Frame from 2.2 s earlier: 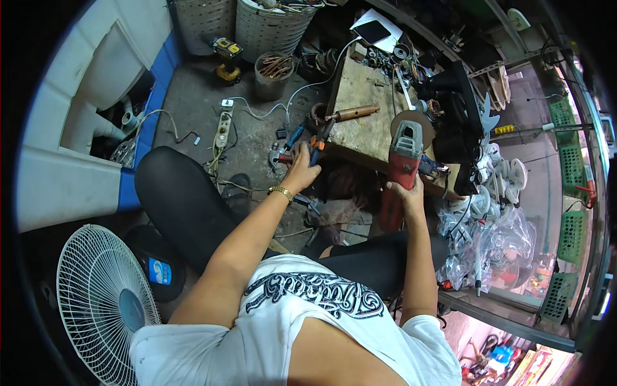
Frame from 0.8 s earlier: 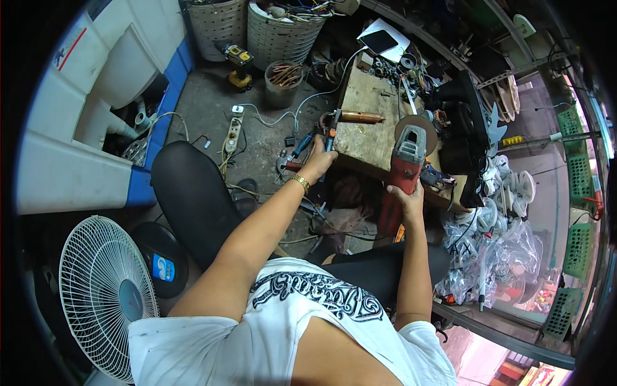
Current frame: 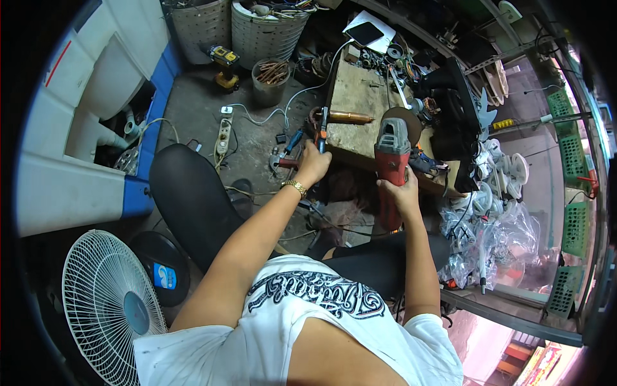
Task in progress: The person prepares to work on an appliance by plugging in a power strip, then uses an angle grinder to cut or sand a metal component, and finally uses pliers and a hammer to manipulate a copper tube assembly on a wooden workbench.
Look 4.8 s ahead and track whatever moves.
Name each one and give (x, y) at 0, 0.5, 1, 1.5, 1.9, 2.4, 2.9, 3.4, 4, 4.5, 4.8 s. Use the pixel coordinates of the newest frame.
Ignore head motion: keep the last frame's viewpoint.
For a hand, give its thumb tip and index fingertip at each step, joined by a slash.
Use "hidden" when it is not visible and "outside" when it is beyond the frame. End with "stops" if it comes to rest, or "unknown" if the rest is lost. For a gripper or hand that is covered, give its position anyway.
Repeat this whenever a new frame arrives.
red angle grinder: (391, 165) (377, 171) (373, 176) stops
orange and blue pliers: (322, 133) (332, 159) (333, 162) stops
copper tube assembly: (349, 118) (352, 132) (351, 137) stops
left hand: (325, 154)/(311, 145) (337, 177)/(321, 161) (337, 180)/(322, 163) stops
right hand: (380, 183)/(391, 165) (364, 190)/(377, 170) (363, 197)/(377, 176) stops

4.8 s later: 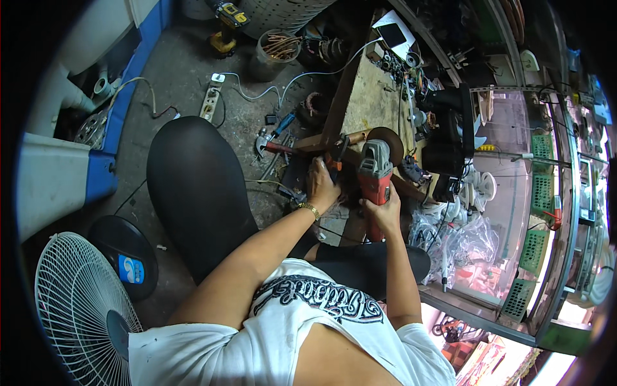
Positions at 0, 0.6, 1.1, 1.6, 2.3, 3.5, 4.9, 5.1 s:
left hand: (338, 179)/(323, 160) (337, 181)/(323, 160) (336, 177)/(322, 157) (338, 177)/(323, 157) (338, 178)/(324, 161) (348, 183)/(331, 168) stops

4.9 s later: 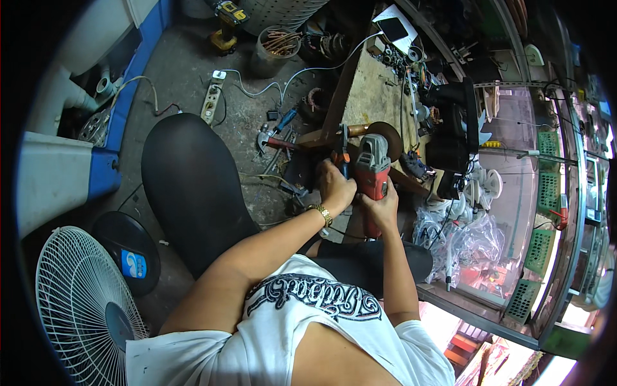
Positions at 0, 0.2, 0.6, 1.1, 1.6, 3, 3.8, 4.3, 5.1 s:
red angle grinder: (372, 178) (371, 179) (371, 179) (372, 177) (373, 177) (388, 173) (374, 183) (372, 186) (370, 185)
orange and blue pliers: (343, 156) (344, 156) (344, 156) (343, 155) (343, 157) (323, 170) (343, 156) (340, 161) (340, 163)
left hand: (346, 177)/(332, 163) (346, 178)/(333, 163) (346, 178)/(333, 163) (344, 176)/(332, 162) (344, 176)/(332, 162) (338, 151)/(344, 157) (361, 182)/(344, 175) (348, 188)/(333, 166) (348, 186)/(333, 164)
right hand: (362, 196)/(380, 176) (361, 198)/(381, 177) (361, 197)/(382, 177) (363, 196)/(384, 174) (363, 195)/(384, 174) (371, 199)/(395, 179) (363, 204)/(387, 183) stops

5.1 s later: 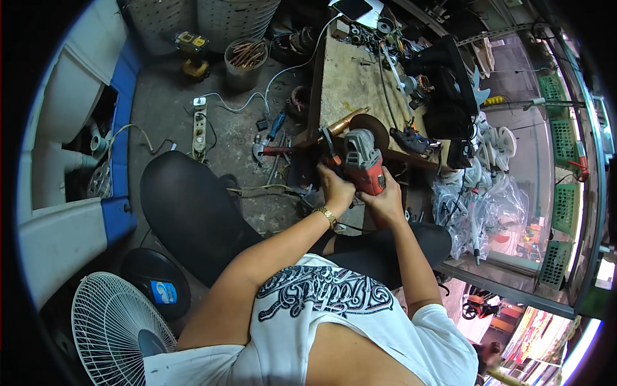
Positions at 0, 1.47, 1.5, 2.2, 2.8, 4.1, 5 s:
red angle grinder: (367, 174) (372, 170) (372, 170) (372, 168) (372, 166) (372, 163) (429, 143)
orange and blue pliers: (334, 157) (340, 153) (340, 152) (342, 150) (344, 150) (346, 148) (307, 116)
copper tube assembly: (344, 124) (345, 121) (344, 121) (345, 120) (345, 121) (347, 120) (345, 101)
left hand: (347, 178)/(327, 160) (344, 176)/(325, 159) (344, 176)/(325, 159) (343, 175)/(322, 159) (343, 174)/(326, 160) (345, 173)/(328, 159) (336, 149)/(307, 137)
right hand: (359, 195)/(381, 167) (365, 191)/(385, 162) (365, 191)/(386, 161) (365, 190)/(387, 161) (365, 187)/(385, 159) (365, 183)/(384, 155) (422, 148)/(419, 141)

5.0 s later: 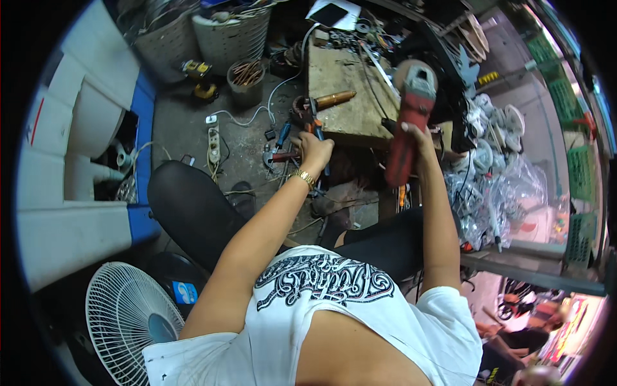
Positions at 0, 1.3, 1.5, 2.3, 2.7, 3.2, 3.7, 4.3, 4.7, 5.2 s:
red angle grinder: (412, 121) (326, 90) (289, 69) (374, 67) (360, 59) (308, 49) (186, 82) (176, 138) (188, 128) (178, 130)
orange and blue pliers: (312, 124) (250, 157) stops
black power plug with cord: hidden hidden hidden (176, 172) (194, 156) (204, 184) stops
left hand: (330, 143)/(304, 137) (331, 134)/(318, 116) (291, 103)/(286, 90) (171, 177)/(168, 170) (197, 159)/(192, 158) (211, 146)/(210, 147) (183, 139)/(171, 142) (178, 133)/(182, 136) (191, 126)/(193, 130) (179, 129)/(172, 136)
right hand: (404, 126)/(404, 122) (449, 131)/(436, 120) (491, 183)/(482, 179) (398, 73)/(372, 71) (386, 56)/(361, 58) (332, 61)/(307, 62) (189, 109)/(190, 62) (197, 157)/(191, 125) (256, 167)/(248, 145) (358, 103)/(353, 85)

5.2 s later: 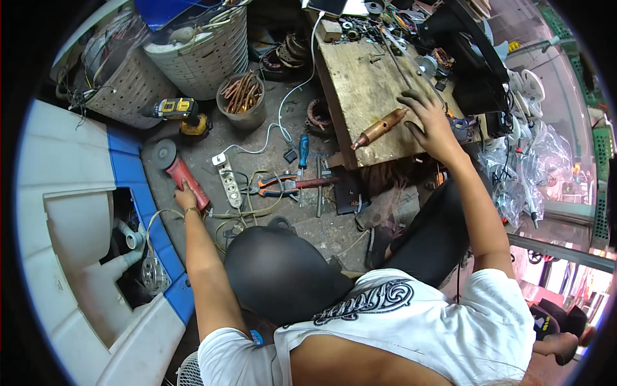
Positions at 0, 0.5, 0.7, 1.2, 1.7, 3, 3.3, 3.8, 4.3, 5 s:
red angle grinder: (183, 177) (192, 182) (203, 188) stops
orange and blue pliers: (270, 186) (270, 186) (270, 186) (270, 186) (270, 186) (270, 186) (270, 186) (267, 187) (319, 214) (368, 182)
copper tube assembly: (381, 127) (373, 135) (378, 145) (381, 133) (380, 135) (378, 137) (378, 137) (378, 137) (378, 137) (380, 132)
gray rag: (390, 207) (390, 207) (390, 207) (390, 207) (382, 217) (378, 233) (357, 246) (336, 249) (320, 252) (355, 252)
left hand: (184, 177)/(178, 186) (187, 163)/(169, 163) (223, 152)/(213, 130) (364, 157)/(350, 130) (358, 154)/(352, 142) (367, 229)/(361, 211) (348, 239)/(341, 226) (324, 259)/(311, 248) (303, 255)/(297, 252) (343, 156)/(326, 142)
right hand: (410, 123)/(401, 100) (399, 143)/(395, 123) (407, 147)/(404, 133) (407, 138)/(406, 122) (398, 220)/(395, 205) (366, 226)/(367, 222) (318, 189)/(320, 182) (285, 186)/(280, 171) (344, 231)/(334, 227) (393, 240)/(379, 218)

